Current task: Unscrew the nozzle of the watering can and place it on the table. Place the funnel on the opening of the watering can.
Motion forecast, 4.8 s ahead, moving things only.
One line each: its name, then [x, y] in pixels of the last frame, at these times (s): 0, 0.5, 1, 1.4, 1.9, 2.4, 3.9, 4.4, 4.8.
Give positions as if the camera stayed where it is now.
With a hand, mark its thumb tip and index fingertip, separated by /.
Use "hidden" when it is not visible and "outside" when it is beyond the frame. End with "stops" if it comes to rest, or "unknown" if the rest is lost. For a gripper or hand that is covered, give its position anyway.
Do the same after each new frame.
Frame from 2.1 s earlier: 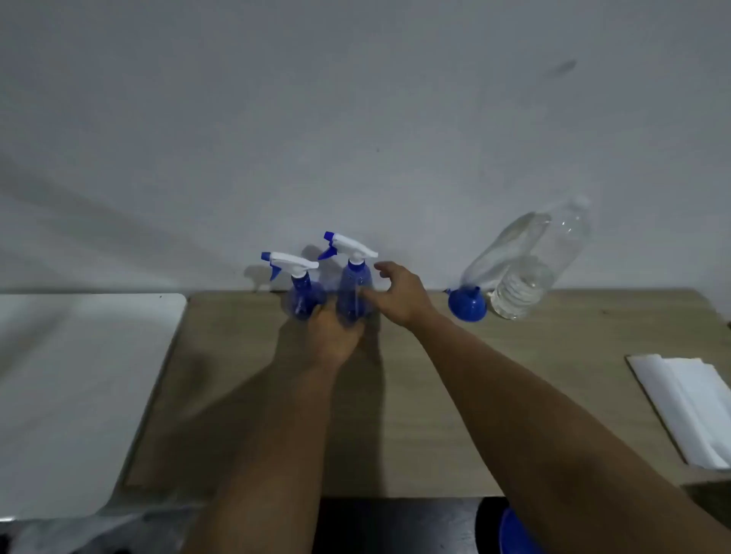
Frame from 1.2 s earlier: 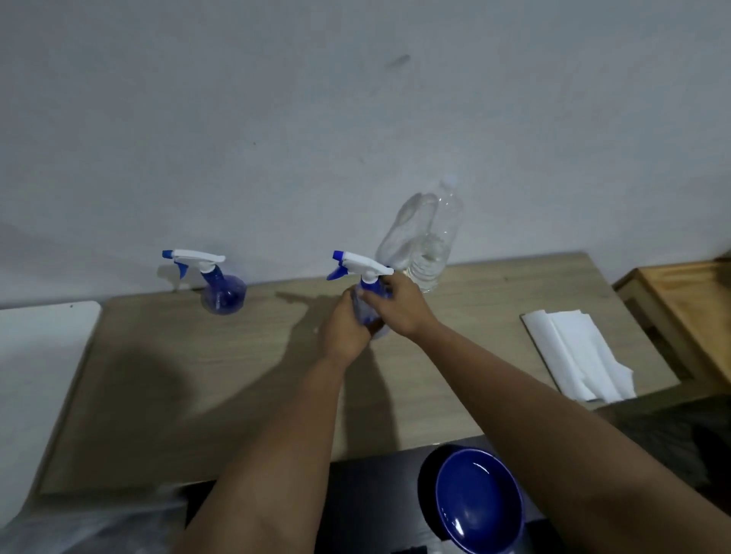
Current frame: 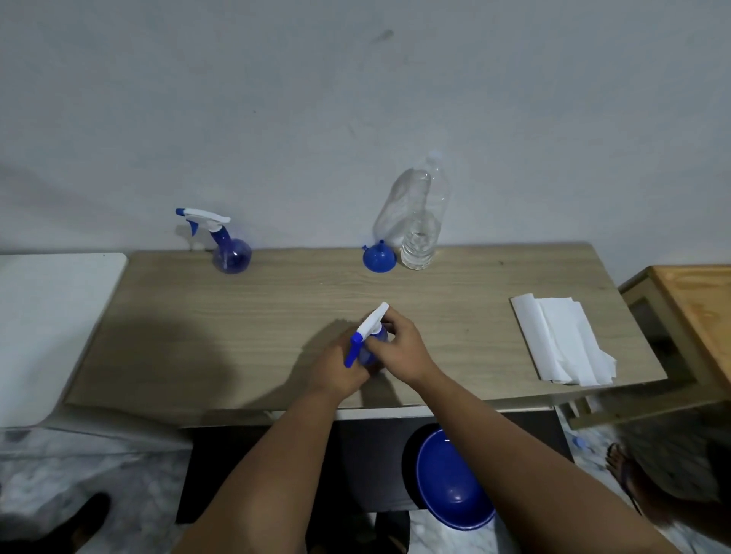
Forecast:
translucent blue spray bottle body: [372, 350] [367, 349] [367, 352] [371, 347] [370, 349] [370, 348] [354, 313] [371, 329] [378, 341]
white and blue trigger spray nozzle: [369, 328] [372, 330] [371, 330] [441, 243] [416, 347] [411, 352] stops
blue plastic funnel: [379, 257] [379, 257] [379, 257] [379, 257] [379, 257] [379, 257] [369, 272] [373, 253] [379, 292]
left hand: [377, 361]/[373, 353] [376, 363]/[371, 345] [379, 366]/[372, 346] [387, 371]/[369, 344] [379, 370]/[367, 341] [384, 375]/[369, 341] [361, 325]/[346, 301] [386, 350]/[366, 326] [398, 364]/[380, 342]
right hand: [370, 344]/[369, 328] [373, 346]/[368, 322] [368, 342]/[363, 328] [418, 247]/[421, 249] [419, 356]/[431, 361] [421, 316]/[434, 309] [361, 277]/[372, 251] [361, 246]/[364, 231] [373, 301]/[394, 281]

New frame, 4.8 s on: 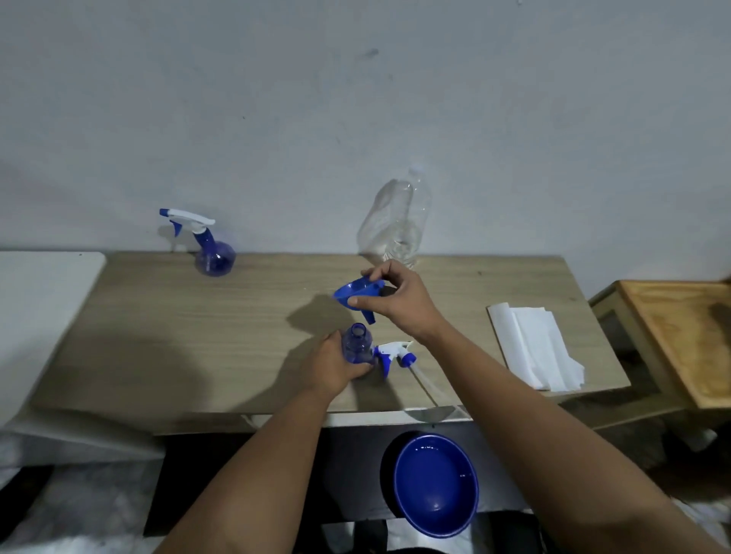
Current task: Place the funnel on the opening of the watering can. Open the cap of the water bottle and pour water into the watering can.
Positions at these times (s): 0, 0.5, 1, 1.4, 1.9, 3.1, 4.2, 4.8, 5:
translucent blue spray bottle body: [358, 345] [359, 360] stops
blue plastic funnel: [360, 296] [362, 324] stops
large clear plastic water bottle: [407, 222] [407, 222] [407, 222] [407, 222] [407, 226] [455, 304] [453, 302] stops
small white bottle cap: [416, 170] [416, 170] [416, 170] [416, 170] [416, 171] [480, 249] [478, 249] [481, 349] [470, 360]
left hand: [376, 367]/[360, 346] [359, 370]/[352, 343] [372, 379]/[360, 347] [320, 290]/[320, 273] [431, 218]/[401, 188] [486, 300]/[460, 256] [484, 300]/[460, 259] [488, 303]/[457, 257] [486, 301]/[455, 255]
right hand: [353, 305]/[374, 286] [341, 353]/[364, 290] [343, 339]/[365, 286] [416, 212]/[424, 207] [406, 178]/[419, 166] [468, 260]/[473, 249] [467, 261]/[477, 248] [478, 360]/[476, 349] [469, 365]/[464, 353]

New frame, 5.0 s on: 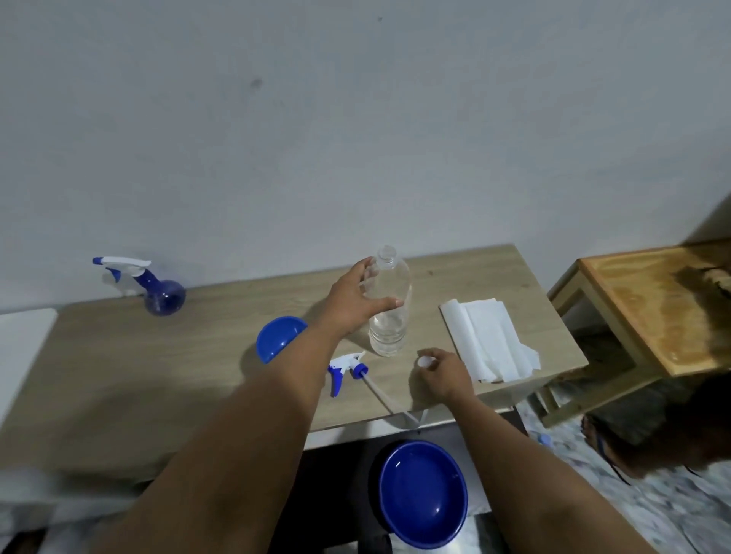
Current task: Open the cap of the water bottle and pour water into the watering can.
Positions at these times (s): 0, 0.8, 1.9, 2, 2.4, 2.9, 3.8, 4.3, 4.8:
blue plastic funnel: [280, 339] [280, 339] [282, 355] [283, 353] [283, 353] [283, 352] [284, 352] [278, 354] [277, 355]
large clear plastic water bottle: [388, 304] [382, 303] [355, 330] [355, 339] [371, 368] [383, 397] [389, 410] stops
left hand: [404, 304]/[377, 263] [325, 317]/[297, 266] [292, 393]/[277, 338] [296, 393]/[277, 332] [299, 389]/[275, 330] [297, 386]/[272, 329] [295, 390]/[274, 333] stops
right hand: [421, 369]/[417, 357] [361, 306]/[388, 285] [328, 311]/[346, 278] [328, 316]/[344, 286] [330, 335]/[343, 306] [319, 366]/[335, 329] [323, 393]/[344, 357] [322, 396]/[343, 356] [320, 399]/[340, 359]

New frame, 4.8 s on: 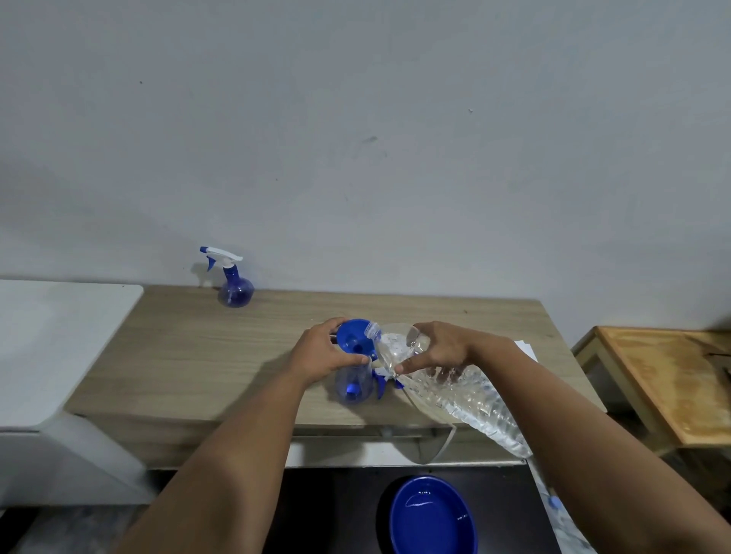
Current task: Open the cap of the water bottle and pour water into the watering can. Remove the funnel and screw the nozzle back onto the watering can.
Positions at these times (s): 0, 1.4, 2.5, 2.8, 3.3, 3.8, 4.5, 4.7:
large clear plastic water bottle: [451, 386] [451, 386] [454, 306] [432, 302] [428, 309] [428, 302] stops
left hand: [369, 366]/[355, 325] [370, 366]/[358, 325] [369, 365]/[360, 326] [369, 365]/[359, 323] [370, 365]/[355, 323] [370, 364]/[359, 324] [353, 384]/[350, 358] [357, 376]/[344, 362]
right hand: [398, 371]/[410, 348] [398, 375]/[408, 351] [435, 287]/[456, 268] [414, 293]/[443, 273] [408, 312]/[443, 288] [418, 356]/[427, 359] [338, 356]/[361, 330] [343, 357]/[364, 333]

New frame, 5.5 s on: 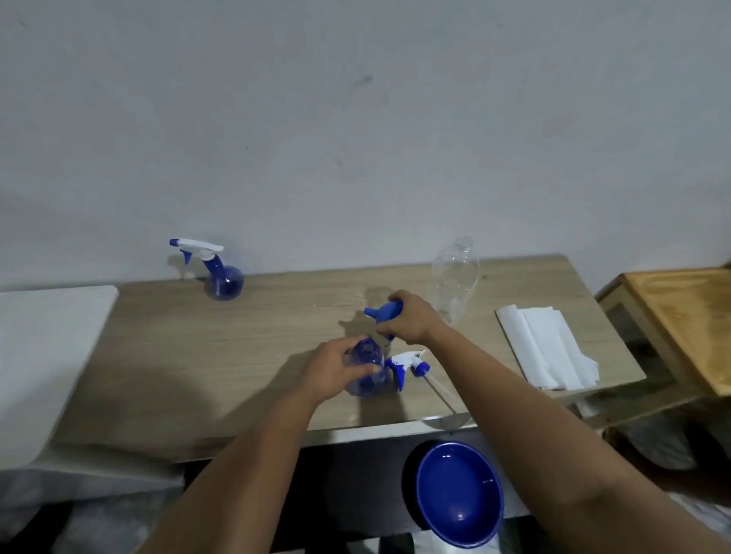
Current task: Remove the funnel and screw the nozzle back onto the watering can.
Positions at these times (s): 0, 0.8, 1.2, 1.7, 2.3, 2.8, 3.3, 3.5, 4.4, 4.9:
white and blue trigger spray nozzle: [407, 363] [404, 367] [405, 368] [369, 248] [357, 242] [353, 331] [369, 331] stops
blue plastic funnel: [387, 312] [384, 348] stops
right hand: [379, 332]/[392, 299] [416, 361]/[422, 353] [414, 375]/[429, 372] [382, 271]/[382, 270] [369, 271]/[366, 263] [365, 352]/[361, 340] [357, 363]/[375, 347] [366, 362]/[362, 345] [366, 361]/[369, 347] [366, 364]/[371, 348]

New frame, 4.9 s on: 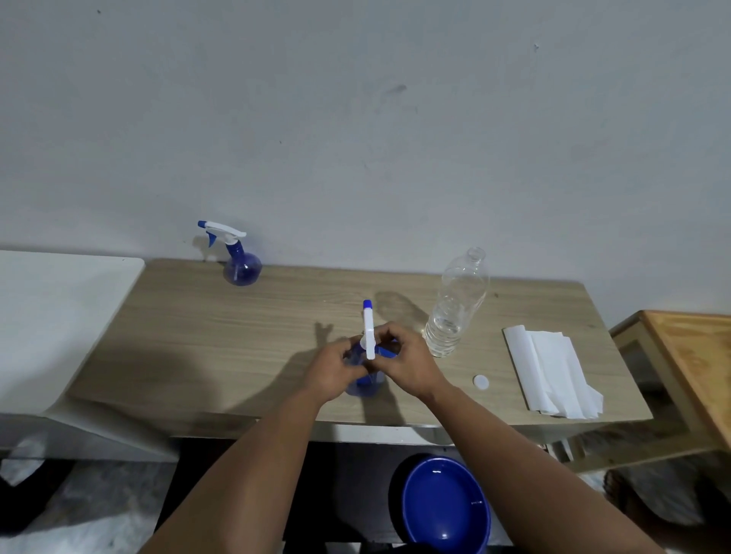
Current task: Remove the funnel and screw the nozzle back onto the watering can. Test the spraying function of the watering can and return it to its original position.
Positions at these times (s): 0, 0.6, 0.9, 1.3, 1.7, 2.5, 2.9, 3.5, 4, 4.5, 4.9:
translucent blue spray bottle body: [364, 375] [363, 375] [364, 376] [363, 376] [362, 374] [361, 377] [363, 376] [343, 424] [335, 465] [319, 459] [318, 462]
white and blue trigger spray nozzle: [369, 330] [368, 330] [366, 331] [369, 332] [364, 331] [365, 331] [367, 324] [318, 331] [272, 388] [260, 382] [258, 383]
left hand: [377, 370]/[378, 347] [374, 371]/[375, 345] [369, 372]/[372, 348] [366, 373]/[372, 349] [365, 373]/[377, 347] [367, 372]/[369, 348] [361, 388]/[364, 356] [266, 393]/[247, 366] [219, 415]/[197, 388] [204, 401]/[176, 372] [215, 399]/[182, 364]
right hand: [366, 360]/[373, 345] [364, 358]/[370, 346] [364, 359]/[367, 345] [360, 359]/[371, 349] [359, 356]/[361, 347] [356, 353]/[366, 350] [357, 348]/[370, 344] [308, 351]/[324, 347] [262, 404]/[282, 413] [251, 405]/[273, 403] [244, 401]/[270, 403]

